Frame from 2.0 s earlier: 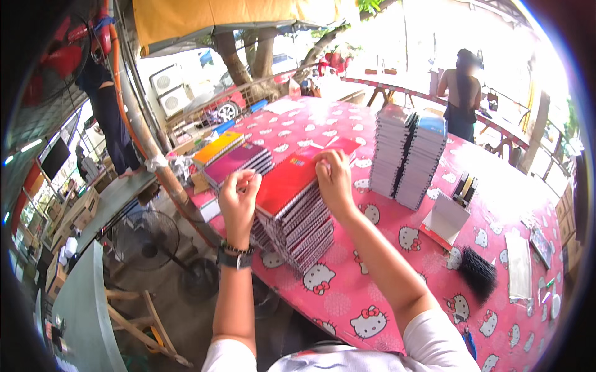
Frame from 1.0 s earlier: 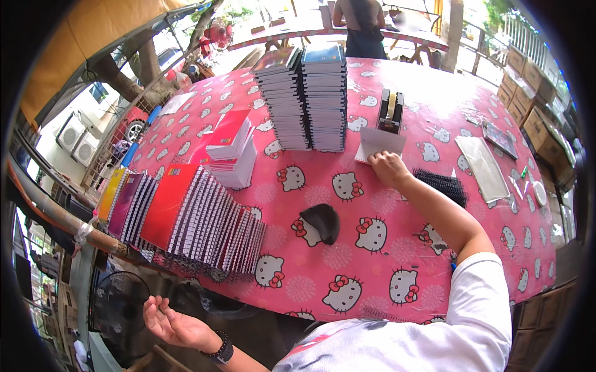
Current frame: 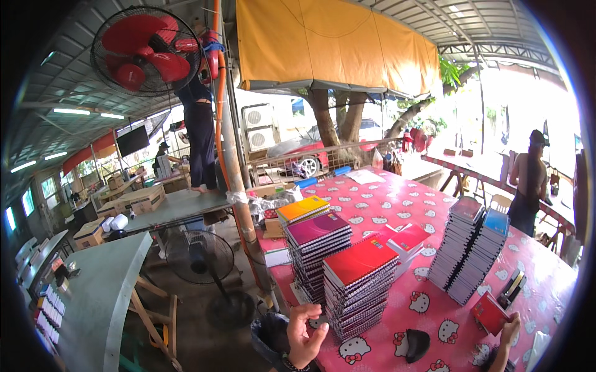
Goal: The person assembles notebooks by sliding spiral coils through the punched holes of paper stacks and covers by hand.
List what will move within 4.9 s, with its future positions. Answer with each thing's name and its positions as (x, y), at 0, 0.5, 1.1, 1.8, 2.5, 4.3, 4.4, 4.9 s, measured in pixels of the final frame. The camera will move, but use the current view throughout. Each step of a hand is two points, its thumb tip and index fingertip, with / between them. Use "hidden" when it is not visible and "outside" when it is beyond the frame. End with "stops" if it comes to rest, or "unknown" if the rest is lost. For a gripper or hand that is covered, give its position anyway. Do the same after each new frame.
red spiral notebook: (490, 314) (422, 362) outside (426, 363) (422, 360) (400, 364) (397, 359) hidden
left hand: (327, 324)/(317, 310) (394, 366)/(398, 344) (403, 369)/(411, 360) (390, 369)/(409, 365) (397, 371)/(409, 362) outside outside outside
right hand: (509, 319)/(511, 319) (437, 364)/(443, 359) outside/(423, 369) outside outside outside outside/(470, 370) (416, 354)/(417, 337)

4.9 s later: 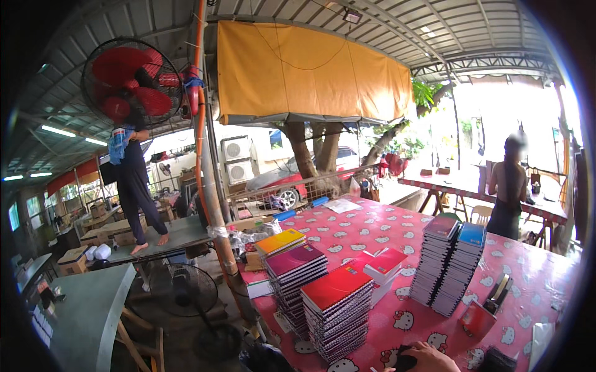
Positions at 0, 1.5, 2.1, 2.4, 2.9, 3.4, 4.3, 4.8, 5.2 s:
red spiral notebook: hidden outside outside outside outside (387, 366) (330, 270) (335, 281) (335, 281)
black rubber pad: (406, 358) outside (408, 366) (399, 371) (423, 358) stops
black spiral coil: hidden outside outside outside (405, 371) (398, 366) hidden hidden hidden
left hand: outside outside/(382, 352) outside/(380, 370) outside/(382, 370) outside/(396, 364) (387, 366)/(384, 360) (296, 262)/(287, 259) (288, 271)/(284, 266) (292, 335)/(276, 325)
right hand: (405, 369)/(404, 352) outside outside/(406, 370) outside/(402, 366) outside/(404, 360) (385, 367)/(396, 359) (405, 287)/(410, 266) (390, 280)/(393, 271) (490, 321)/(495, 317)

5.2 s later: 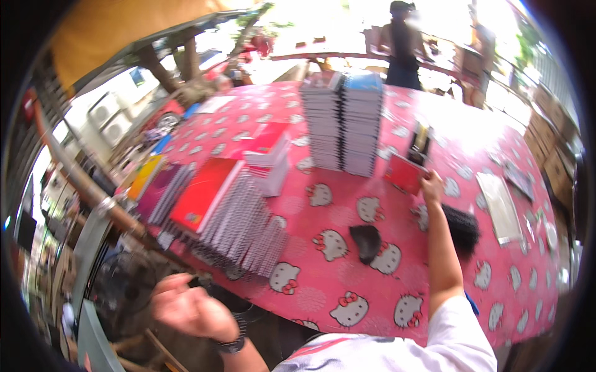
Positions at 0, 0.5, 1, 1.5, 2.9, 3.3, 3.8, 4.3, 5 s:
red spiral notebook: (406, 174) (333, 271) (343, 281) (339, 280) (344, 277) (322, 276) (318, 273) (315, 273) (318, 268)
black spiral coil: hidden hidden hidden hidden (378, 276) (365, 280) hidden hidden hidden
left hand: (193, 286)/(171, 285) (327, 278)/(317, 265) (340, 290)/(350, 278) (339, 286)/(346, 278) (347, 280)/(346, 273) (355, 287)/(354, 273) (356, 294)/(355, 288) (363, 286)/(360, 283) (361, 286)/(357, 280)
right hand: (425, 174)/(430, 170) (359, 268)/(362, 262) (383, 265)/(385, 261) (426, 263)/(433, 249) (382, 279)/(374, 271) (371, 277)/(360, 262) (363, 266)/(350, 238) (363, 256)/(358, 230) (364, 256)/(360, 230)

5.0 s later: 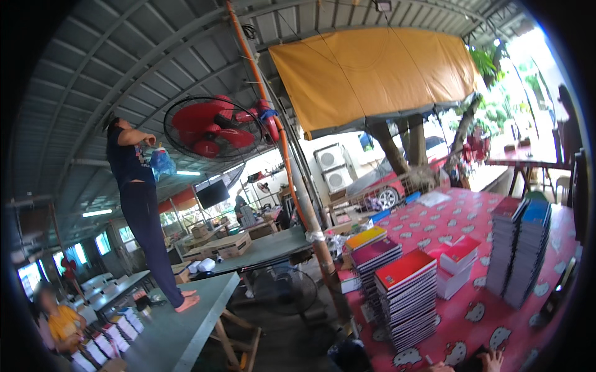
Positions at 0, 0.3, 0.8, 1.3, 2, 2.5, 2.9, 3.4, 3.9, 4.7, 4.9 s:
red spiral notebook: (432, 363) hidden hidden hidden hidden outside outside outside (444, 353) (425, 338) (408, 303)
black rubber pad: (473, 361) (476, 358) (480, 354) hidden hidden (459, 368) outside (455, 362) (464, 368) stops
black spiral coil: hidden hidden hidden hidden hidden hidden outside outside (451, 356) (435, 336) (425, 313)
left hand: outside outside outside/(444, 367) outside/(447, 361) outside/(448, 356) outside/(443, 349) outside/(435, 366) outside/(436, 366) (441, 360)/(442, 352) (429, 348)/(425, 324) (392, 318)/(389, 294)
right hand: outside/(480, 356) outside/(479, 355) (470, 369)/(476, 356) outside/(460, 368) (461, 368)/(458, 364) outside/(464, 366) outside/(457, 371) (449, 371)/(461, 362) (438, 365)/(450, 348) (433, 340)/(437, 330) (441, 283)/(442, 277)

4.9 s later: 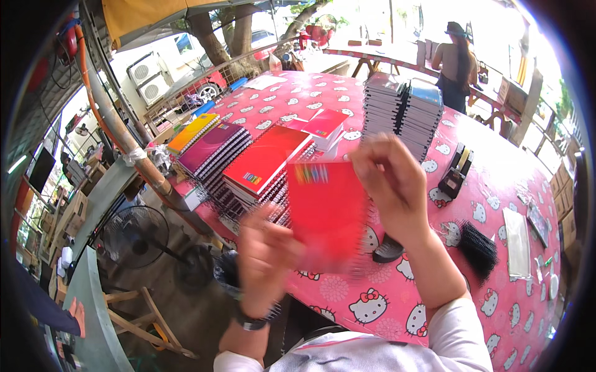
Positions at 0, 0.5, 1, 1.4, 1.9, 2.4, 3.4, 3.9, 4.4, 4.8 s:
red spiral notebook: (326, 214) (267, 156) (273, 154) stops
black spiral coil: (364, 223) (285, 176) (289, 163) stops
small stack of pink unbound notebooks: (325, 126) (325, 126) (325, 126) (324, 129) (324, 132) (373, 177) (446, 195) stops
left hand: (288, 236)/(261, 197) (212, 164)/(229, 147) (190, 196)/(183, 173) (240, 269)/(217, 245) (274, 277)/(257, 259) (359, 231)/(334, 209) (437, 209)/(429, 177) (394, 232)/(397, 216) (349, 213)/(326, 199) (327, 166)/(301, 174)
right hand: (352, 165)/(351, 156) (310, 129)/(306, 122) (353, 131)/(350, 134) (335, 118)/(338, 128) (335, 122)/(340, 127) (389, 170)/(389, 169) (447, 210)/(464, 191) (443, 205)/(464, 183) (330, 129)/(335, 135) (336, 129)/(329, 150)

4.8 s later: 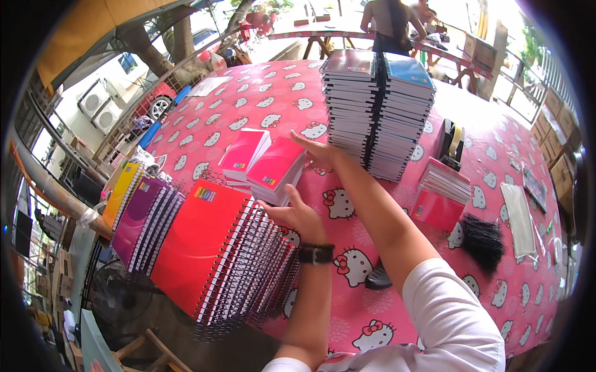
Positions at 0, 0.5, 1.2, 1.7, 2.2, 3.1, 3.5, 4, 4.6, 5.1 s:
thick stack of pink unbound notebooks: (277, 168) (275, 176) (275, 183) (280, 185) (385, 194) (439, 224) (431, 229) (434, 238) (436, 229) (436, 234)
white paper sheet: hidden hidden hidden hidden (278, 183) (278, 183) (278, 183) (278, 183) (278, 183) (311, 179)
left hand: (288, 187)/(260, 200) (277, 188)/(260, 202) (261, 196)/(267, 195) (266, 203)/(274, 192) (368, 198)/(368, 186) (419, 248)/(414, 200) (404, 251)/(389, 208) (401, 193)/(395, 172) (384, 178)/(382, 172) (319, 186)/(306, 185)
right hand: (290, 134)/(288, 157) (281, 140)/(295, 156) (275, 152)/(281, 167) (299, 166)/(303, 166) (424, 200)/(420, 160) (431, 217)/(439, 185) (427, 253)/(421, 193) (433, 263)/(422, 207) (424, 260)/(419, 202) (433, 256)/(428, 200)

